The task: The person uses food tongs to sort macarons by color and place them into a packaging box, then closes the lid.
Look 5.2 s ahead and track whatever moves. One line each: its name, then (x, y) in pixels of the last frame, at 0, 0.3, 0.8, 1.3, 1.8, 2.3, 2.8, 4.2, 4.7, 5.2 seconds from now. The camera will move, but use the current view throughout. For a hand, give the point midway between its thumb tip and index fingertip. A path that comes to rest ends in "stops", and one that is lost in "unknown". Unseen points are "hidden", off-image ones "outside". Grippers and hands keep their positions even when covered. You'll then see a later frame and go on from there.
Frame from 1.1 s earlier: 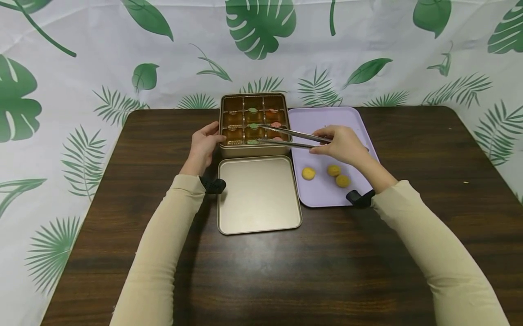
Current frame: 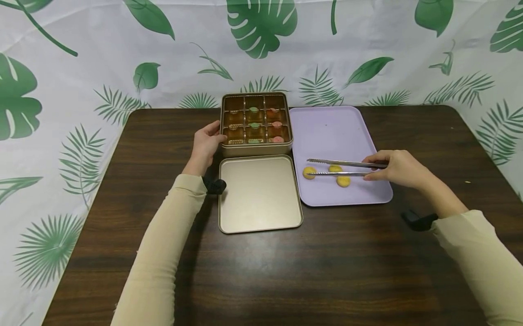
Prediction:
metal food tongs: (364, 169) (365, 173) (365, 170) (368, 148) (337, 115) (295, 111) (280, 114) (348, 138) (373, 160) (383, 169)
yellow macaron: (310, 172) (309, 172) (312, 167) (312, 142) (284, 104) (248, 101) (239, 105) (234, 113) stops
right hand: (364, 172) (365, 174) (368, 172) (369, 151) (336, 116) (297, 111) (282, 115) (349, 140) (374, 161) (382, 171)

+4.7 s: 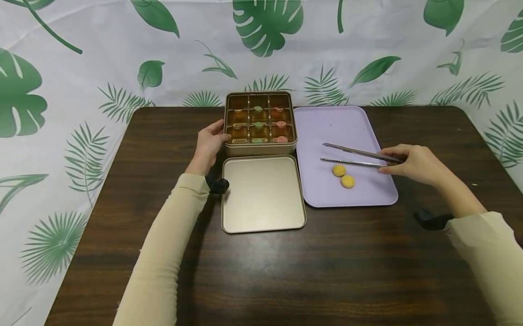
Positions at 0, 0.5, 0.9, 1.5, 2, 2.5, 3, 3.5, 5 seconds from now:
metal food tongs: (378, 161) (388, 170) (390, 174) (390, 173) (393, 170) (389, 149) (344, 128) (305, 126) (332, 134)
yellow macaron: (339, 170) (339, 170) (339, 170) (340, 166) (341, 160) (335, 133) (291, 111) (257, 113) (237, 125)
right hand: (380, 162) (388, 172) (389, 175) (392, 175) (395, 172) (389, 150) (341, 130) (306, 127) (332, 135)

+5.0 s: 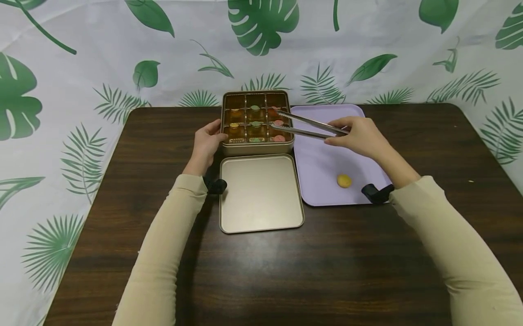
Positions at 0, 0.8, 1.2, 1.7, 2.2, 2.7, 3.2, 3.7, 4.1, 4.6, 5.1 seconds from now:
metal food tongs: (329, 132) (374, 166) (389, 177) (393, 185) (398, 188) (397, 184) (395, 176) (379, 152) (347, 134) (311, 128) (293, 133)
yellow macaron: (344, 181) (344, 181) (344, 181) (344, 181) (344, 179) (343, 175) (340, 164) (323, 135) (289, 118) (256, 119) (242, 127)
right hand: (329, 134) (375, 167) (390, 178) (396, 185) (400, 188) (400, 185) (396, 177) (379, 154) (347, 136) (311, 130) (293, 134)

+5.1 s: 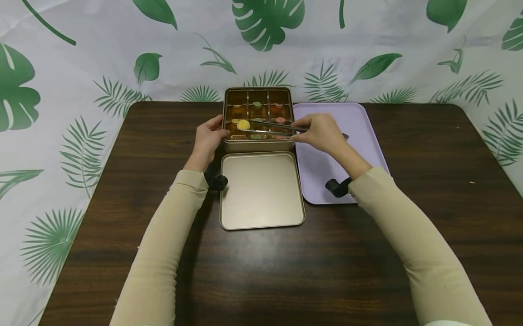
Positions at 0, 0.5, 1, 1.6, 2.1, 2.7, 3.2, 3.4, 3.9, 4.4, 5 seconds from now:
metal food tongs: (294, 131) (290, 132) (291, 131) (306, 128) (361, 124) (408, 141) (414, 151) (413, 152) (412, 152) (411, 153) (415, 156)
yellow macaron: (244, 125) (240, 126) (239, 138) stops
right hand: (294, 133) (290, 134) (291, 133) (308, 130) (361, 125) (410, 140) (416, 148) (415, 150) (416, 151) (400, 135) (332, 149)

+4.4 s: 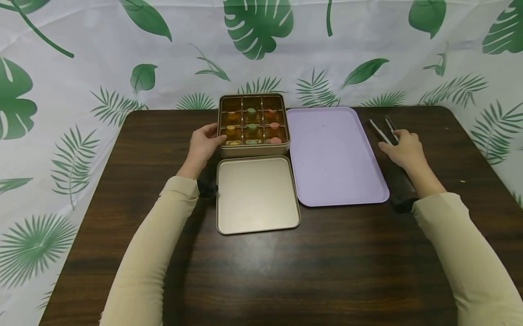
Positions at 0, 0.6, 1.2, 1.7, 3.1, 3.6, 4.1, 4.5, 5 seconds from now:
square gold tin lid: (257, 195) (257, 195) (257, 195) (257, 195) (261, 144) (258, 133) (255, 117) (255, 108) (251, 107)
left hand: (223, 130) (222, 150) (227, 196) (220, 205) (220, 145) (220, 140) (220, 120) (236, 129) (235, 122)
right hand: (390, 136) (324, 152) (287, 197) (294, 204) (305, 141) (302, 134) (298, 121) (293, 115) (278, 122)

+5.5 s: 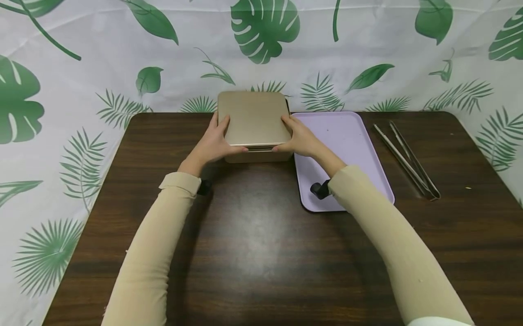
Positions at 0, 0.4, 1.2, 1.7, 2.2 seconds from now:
right hand: (280, 132) (283, 133) (285, 119) (283, 120) unknown

